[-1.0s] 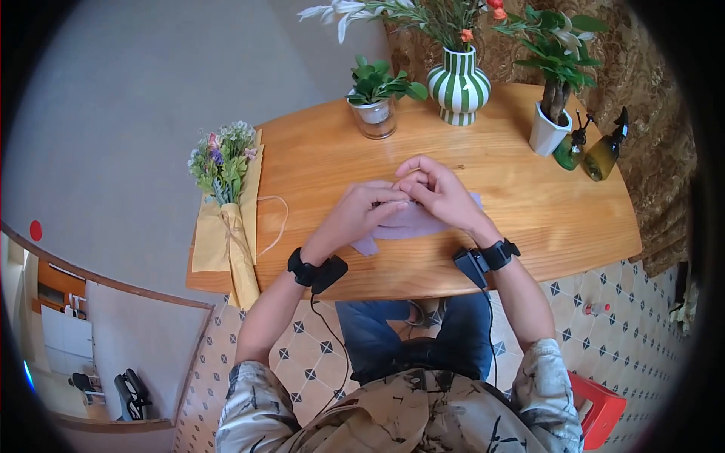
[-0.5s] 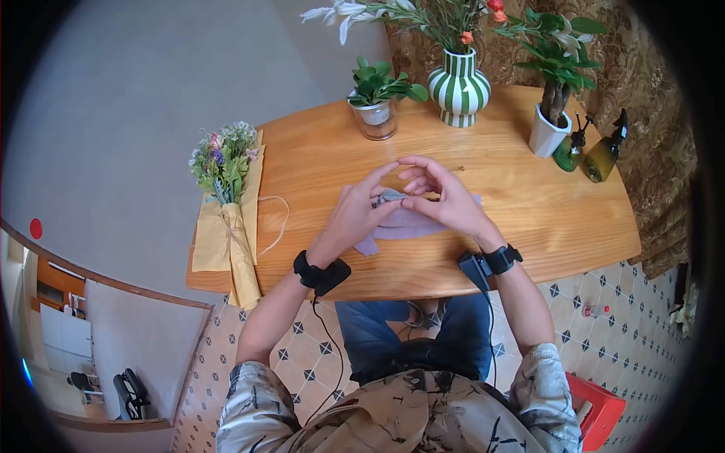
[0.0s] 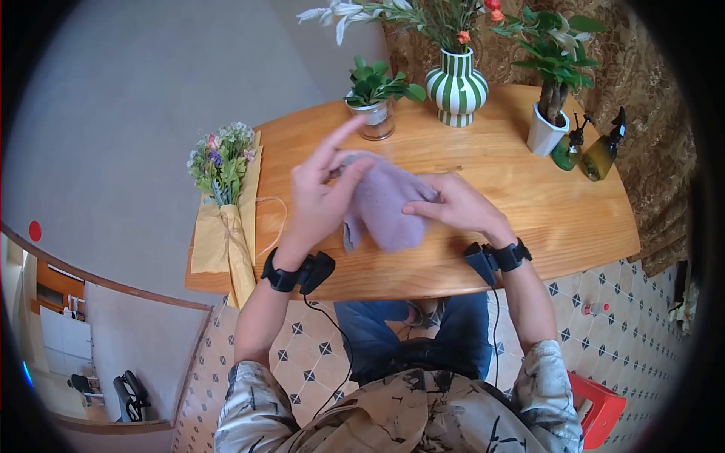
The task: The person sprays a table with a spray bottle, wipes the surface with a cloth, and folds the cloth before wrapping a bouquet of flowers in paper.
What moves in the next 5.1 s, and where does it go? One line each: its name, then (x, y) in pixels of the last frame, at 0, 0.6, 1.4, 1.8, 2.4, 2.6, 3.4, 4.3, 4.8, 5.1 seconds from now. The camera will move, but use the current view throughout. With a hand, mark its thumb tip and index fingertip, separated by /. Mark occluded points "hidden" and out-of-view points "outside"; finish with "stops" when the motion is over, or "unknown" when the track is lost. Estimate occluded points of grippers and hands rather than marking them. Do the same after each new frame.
purple cloth: (385, 204) (416, 203) (418, 207) (420, 207) (422, 207) (422, 208) (431, 206) (433, 207) (461, 203) (457, 205)
left hand: (370, 170)/(361, 125) (395, 168)/(383, 148) (358, 258)/(350, 243) (347, 263)/(346, 256) (330, 257)/(335, 251) (328, 259)/(332, 253) (405, 238)/(406, 203) (378, 257)/(378, 219) (441, 235)/(451, 197) (458, 225)/(463, 192)
right hand: (409, 211)/(411, 199) (473, 198)/(475, 195) (489, 197)/(489, 190) (494, 197)/(495, 190) (504, 211)/(503, 193) (511, 210)/(511, 194) (426, 209)/(426, 179) (484, 210)/(488, 182) (581, 183)/(591, 170) (603, 164)/(613, 160)

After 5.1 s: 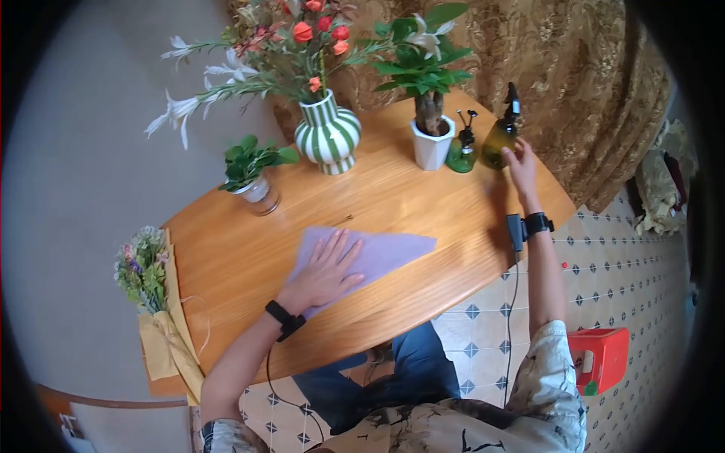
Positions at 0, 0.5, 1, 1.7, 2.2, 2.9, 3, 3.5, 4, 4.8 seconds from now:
purple cloth: (353, 258) (344, 263) (335, 267) (311, 254) (304, 266) (319, 209) (293, 217) (343, 242) (331, 233) (337, 254)
right hand: (505, 150)/(515, 139) (446, 189)/(450, 177) (326, 283)/(315, 253) (299, 252)/(292, 232) (302, 283)/(297, 248) (326, 189)/(311, 191) (309, 192)/(290, 192) (365, 222)/(375, 193) (359, 191)/(357, 188) (355, 251)/(344, 235)

